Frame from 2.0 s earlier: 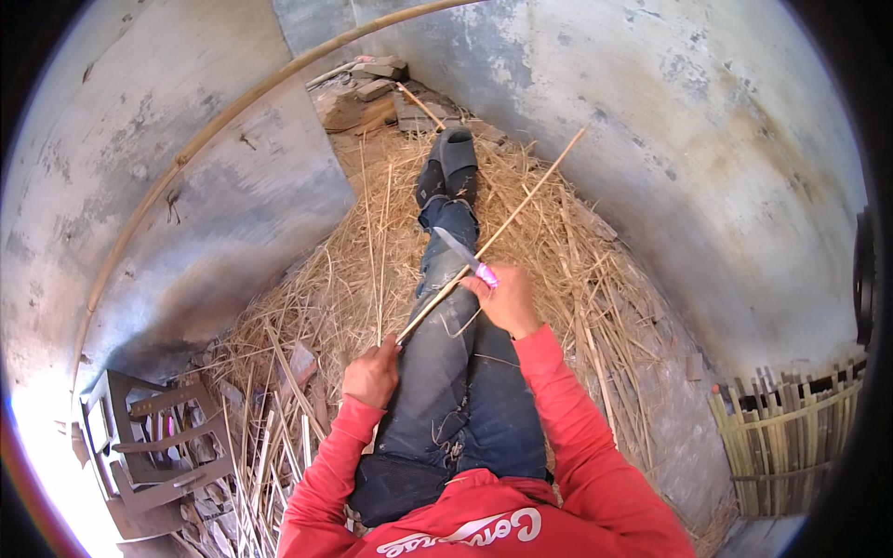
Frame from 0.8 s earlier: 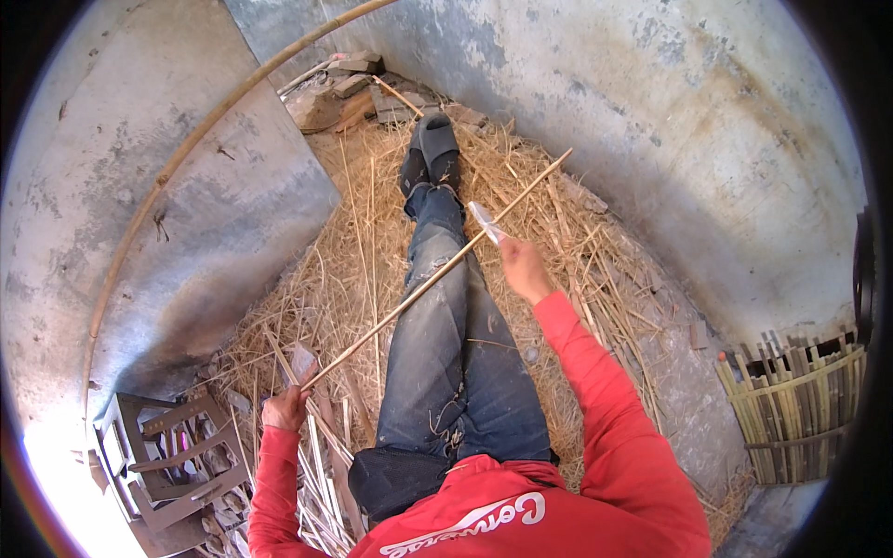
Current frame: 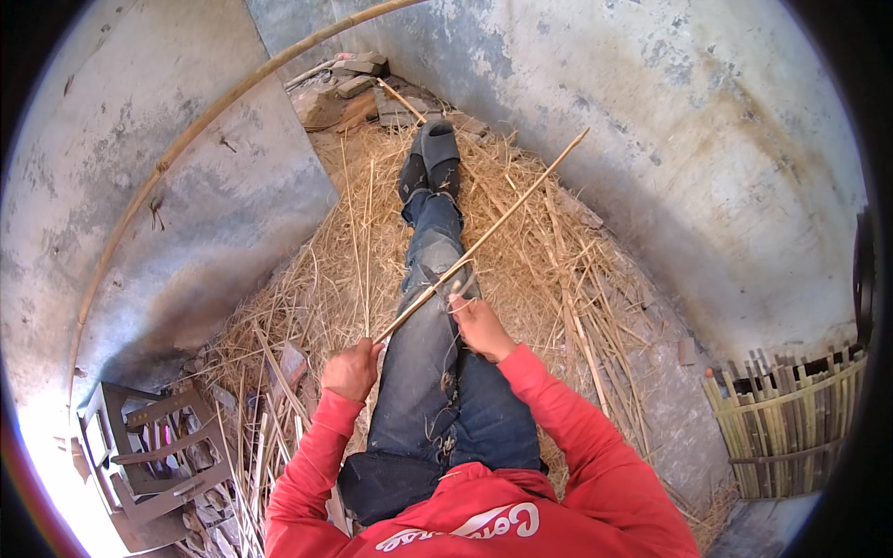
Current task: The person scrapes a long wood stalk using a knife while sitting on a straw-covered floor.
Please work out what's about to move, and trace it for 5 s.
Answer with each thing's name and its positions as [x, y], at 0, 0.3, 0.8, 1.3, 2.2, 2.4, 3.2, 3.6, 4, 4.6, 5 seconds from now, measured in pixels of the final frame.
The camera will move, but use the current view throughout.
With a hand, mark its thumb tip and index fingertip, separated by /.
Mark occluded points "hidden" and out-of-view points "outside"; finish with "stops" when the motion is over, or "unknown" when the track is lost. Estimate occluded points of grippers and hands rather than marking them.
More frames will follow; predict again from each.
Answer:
long wood stalk: [481, 240] [474, 245] [477, 241] [470, 237] [452, 268] [461, 265] [482, 243] [479, 245] [481, 242] [473, 245] [470, 248]
knife with pink handle: [455, 290] [463, 295] [444, 285] [414, 374] [559, 225] [554, 207] [450, 294] [469, 291] [446, 277] [440, 285] [472, 250]
left hand: [380, 347]/[365, 353] [370, 355]/[358, 361] [376, 355]/[364, 360] [390, 358]/[377, 366] [323, 380]/[316, 377] [328, 374]/[317, 373] [373, 347]/[360, 351] [374, 351]/[361, 355] [375, 351]/[364, 353] [377, 358]/[368, 367] [373, 366]/[365, 370]
right hand: [452, 298]/[459, 325] [464, 283]/[470, 314] [431, 304]/[437, 305] [397, 383]/[409, 382] [563, 227]/[562, 237] [553, 208]/[556, 226] [453, 295]/[464, 316] [464, 290]/[466, 314] [430, 290]/[438, 287] [427, 308]/[436, 288] [444, 268]/[484, 242]

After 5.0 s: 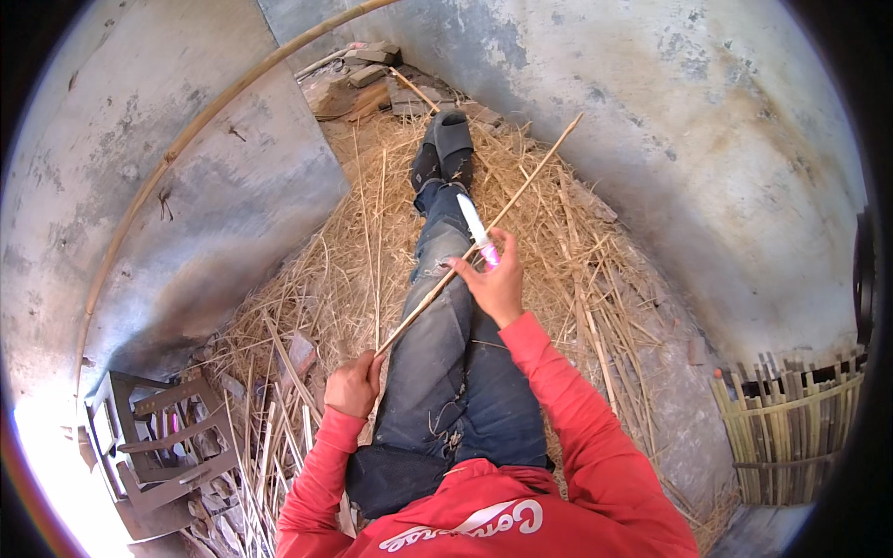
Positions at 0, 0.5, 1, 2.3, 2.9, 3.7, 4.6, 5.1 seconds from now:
long wood stalk: [480, 240] [460, 261] [445, 276] [416, 303] [434, 289] [428, 288] [483, 243] [478, 242]
knife with pink handle: [483, 241] [546, 188] [499, 231] [530, 216] [454, 275] [504, 242] [447, 284] [472, 263]
left hand: [380, 358]/[372, 363] [340, 379]/[336, 386] [311, 385]/[303, 387] [269, 415]/[260, 418] [298, 398]/[287, 401] [287, 399]/[278, 404] [379, 336]/[364, 345] [379, 344]/[368, 355]
right hand: [454, 260]/[495, 233] [548, 189]/[546, 206] [499, 233]/[504, 253] [531, 217]/[531, 236] [454, 278]/[459, 292] [508, 246]/[509, 259] [451, 286]/[458, 305] [467, 275]/[474, 268]

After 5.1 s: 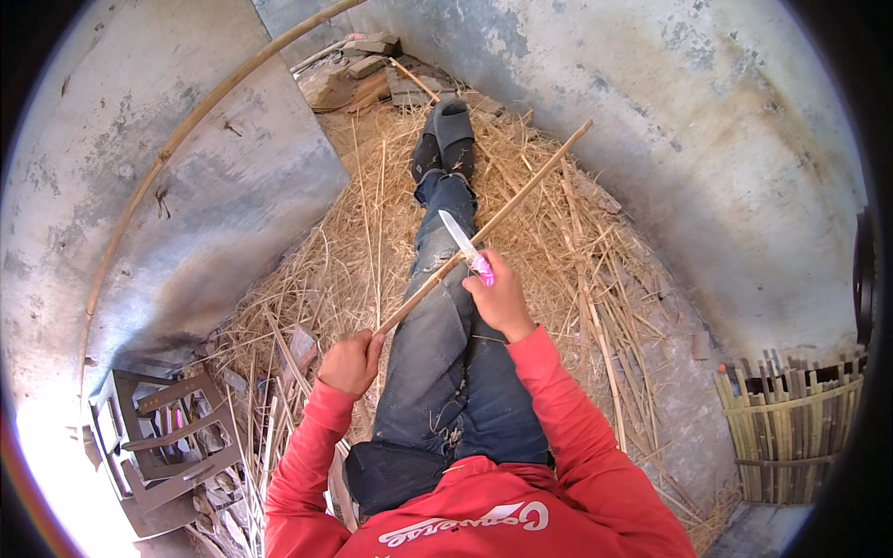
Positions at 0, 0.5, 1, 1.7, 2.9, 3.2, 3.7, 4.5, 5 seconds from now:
long wood stalk: [480, 234] [478, 238] [475, 238] [429, 148] [331, 309] [390, 341] [398, 336] stops
knife with pink handle: [473, 257] [444, 265] [492, 264] [538, 239] [529, 289] [611, 226] [603, 247] [611, 274] [563, 304]
left hand: [379, 338]/[368, 350] [384, 339]/[370, 347] [381, 346]/[370, 349] [430, 328]/[418, 296] [344, 316]/[339, 294] [374, 360]/[364, 348] [387, 356]/[376, 357] [401, 349]/[392, 357] [399, 350]/[390, 359]
right hand: [469, 269]/[475, 261] [440, 277]/[448, 278] [482, 274]/[509, 246] [522, 249]/[544, 220] [522, 310]/[510, 272] [592, 259]/[582, 217] [610, 252]/[616, 246] [610, 287]/[607, 282] [571, 322]/[575, 314]

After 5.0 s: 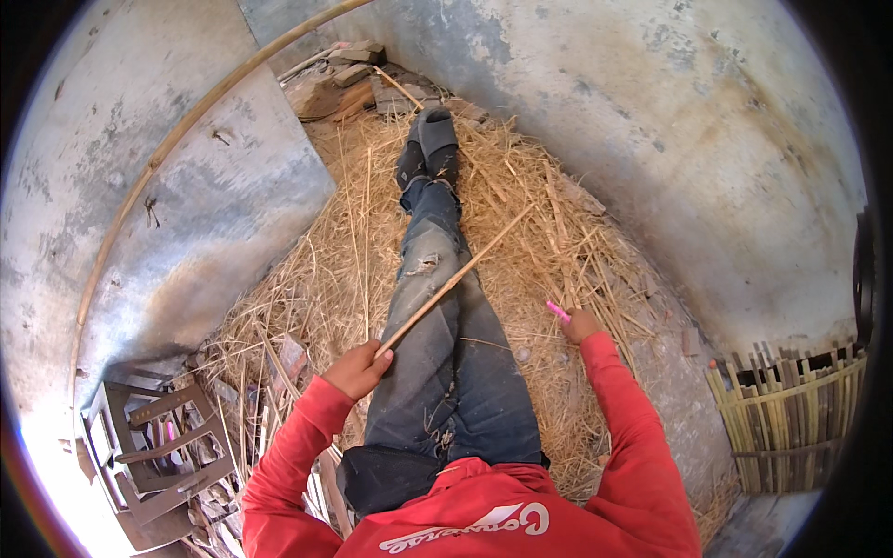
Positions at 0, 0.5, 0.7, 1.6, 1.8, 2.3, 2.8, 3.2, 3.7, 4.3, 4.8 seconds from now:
long wood stalk: [393, 339] [397, 337] [391, 340] [407, 332] [411, 332] [408, 336] [399, 354] [397, 356] [384, 371] [389, 363] [382, 366]
knife with pink handle: [553, 307] [546, 326] [541, 322] [553, 273] [475, 285] [443, 304] [481, 264] [450, 296] [549, 221] [445, 300] [454, 270]
left hand: [391, 354]/[382, 363] [394, 354]/[382, 364] [390, 355]/[379, 365] [401, 347]/[387, 356] [409, 343]/[393, 350] [404, 346]/[390, 351] [396, 369]/[382, 375] [392, 369]/[382, 378] [379, 386]/[372, 396] [384, 374]/[375, 385] [378, 383]/[369, 389]
right hand: [561, 325]/[565, 317] [582, 332]/[590, 313] [549, 336]/[555, 320] [553, 280]/[553, 285] [475, 294]/[482, 299] [438, 312]/[461, 322] [470, 263]/[487, 285] [443, 304]/[465, 321] [551, 215]/[544, 241] [438, 305]/[463, 326] [450, 269]/[466, 285]

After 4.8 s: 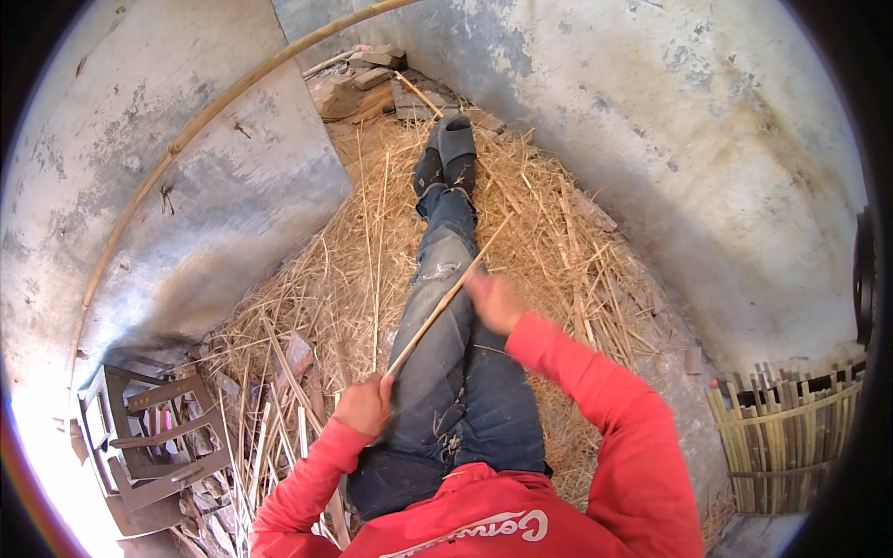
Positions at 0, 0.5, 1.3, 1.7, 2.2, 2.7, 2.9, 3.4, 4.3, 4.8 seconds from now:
long wood stalk: [395, 367] [394, 371] [363, 396] [384, 375] [367, 398] [400, 350] [411, 332] [404, 346] [415, 321] [341, 377]
knife with pink handle: [472, 278] [462, 308] [541, 241] [469, 295] [487, 265] [485, 272] [471, 258] [501, 223] [470, 252] [592, 241]
left hand: [390, 384]/[379, 389] [386, 384]/[380, 397] [351, 414]/[346, 427] [374, 385]/[368, 413] [357, 410]/[351, 436] [392, 362]/[385, 386] [405, 341]/[396, 367] [397, 355]/[390, 375] [405, 331]/[396, 357] [334, 390]/[328, 413]
right hand: [469, 276]/[482, 293] [456, 314]/[483, 335] [534, 245]/[542, 264] [465, 302]/[483, 314] [484, 273]/[503, 278] [474, 274]/[491, 291] [468, 261]/[483, 277] [498, 222]/[508, 243] [464, 254]/[477, 271] [584, 243]/[590, 250]

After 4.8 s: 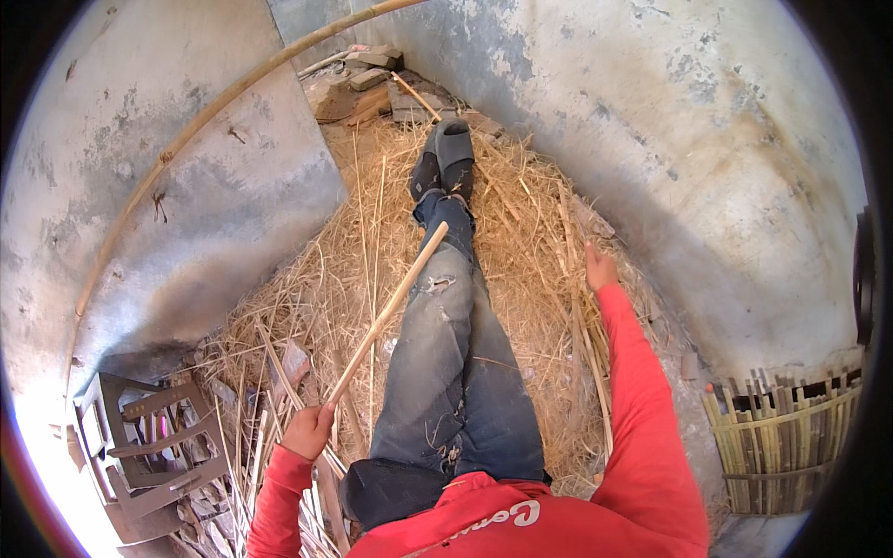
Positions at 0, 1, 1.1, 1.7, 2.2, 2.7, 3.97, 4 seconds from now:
long wood stalk: [339, 391] [448, 384] [457, 387] [462, 365] [453, 371] [447, 356] [449, 395] [450, 395]
knife with pink handle: [589, 247] [635, 330] [643, 311] [583, 311] [580, 266] [497, 336] [555, 274] [549, 275]
left hand: [332, 405]/[327, 427] [434, 408]/[418, 392] [433, 412]/[417, 395] [453, 381]/[460, 366] [433, 395]/[448, 389] [431, 381]/[446, 378] [419, 430]/[440, 458] [426, 442]/[447, 469]
right hand: [581, 250]/[587, 257] [598, 329]/[606, 325] [597, 313]/[606, 304] [526, 331]/[551, 328] [599, 281]/[575, 280] [507, 342]/[508, 342] [502, 321]/[529, 297] [498, 326]/[524, 302]

